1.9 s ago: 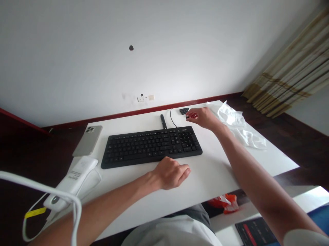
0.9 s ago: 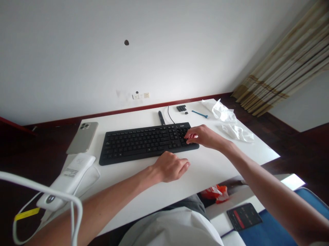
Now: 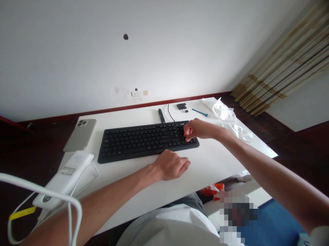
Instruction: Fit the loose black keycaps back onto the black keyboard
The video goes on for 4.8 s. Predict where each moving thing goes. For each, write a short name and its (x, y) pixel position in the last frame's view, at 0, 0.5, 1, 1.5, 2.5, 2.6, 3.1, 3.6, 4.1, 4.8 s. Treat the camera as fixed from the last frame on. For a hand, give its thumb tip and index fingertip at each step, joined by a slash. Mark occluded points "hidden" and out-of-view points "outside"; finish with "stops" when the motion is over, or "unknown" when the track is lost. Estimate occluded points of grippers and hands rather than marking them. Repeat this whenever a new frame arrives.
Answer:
black keycap: (187, 111) (187, 111) (187, 111) (187, 111) (187, 111) (187, 111) (187, 111) (189, 114) (191, 115) (189, 135)
left hand: (189, 163)/(181, 167) (189, 162)/(181, 167) (189, 162)/(182, 167) (188, 163)/(181, 168) (183, 158)/(181, 143) stops
right hand: (187, 140)/(188, 139) (187, 139)/(187, 137) (187, 139)/(186, 134) (186, 139)/(189, 134) (191, 112)/(190, 111) (191, 114)/(188, 109) (190, 115)/(187, 111) (191, 115)/(189, 115) (192, 117)/(190, 116) (192, 137)/(189, 138)

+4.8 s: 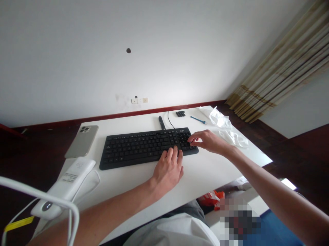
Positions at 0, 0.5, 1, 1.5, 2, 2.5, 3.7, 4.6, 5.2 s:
left hand: (183, 166)/(182, 151) (182, 166)/(182, 151) (182, 165)/(182, 151) (182, 165)/(182, 151) (183, 164)/(182, 150) (183, 164)/(182, 150) (180, 168)/(185, 155) (181, 170)/(187, 157) (182, 168)/(180, 150)
right hand: (191, 143)/(189, 144) (190, 144)/(189, 146) (189, 144)/(189, 140) (190, 145)/(191, 139) (190, 145)/(187, 137) (183, 118)/(191, 120) (183, 119)/(180, 115) (180, 121)/(180, 121) (178, 123)/(178, 123)

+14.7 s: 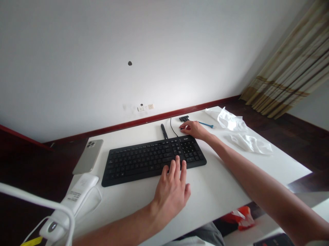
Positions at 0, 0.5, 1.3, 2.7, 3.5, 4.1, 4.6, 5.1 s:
black keycap: (180, 128) (180, 128) (183, 127) (182, 151) (184, 152) (183, 152) (184, 141) hidden
right hand: (182, 130)/(180, 129) (181, 131)/(180, 129) (183, 128)/(182, 126) (186, 154)/(181, 156) (187, 152)/(185, 152) (186, 155)/(183, 158) (189, 140)/(184, 140) (189, 123)/(184, 119)

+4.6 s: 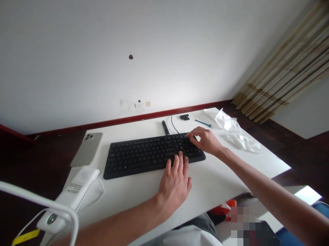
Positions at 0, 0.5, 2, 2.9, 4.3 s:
black keycap: (187, 137) hidden (189, 123) stops
black keycap: hidden (187, 118) (189, 141) (189, 146) (190, 147)
right hand: (191, 136)/(186, 136) (190, 121)/(186, 117) (192, 142)/(188, 140) (192, 147)/(189, 147) (190, 147)/(194, 140)

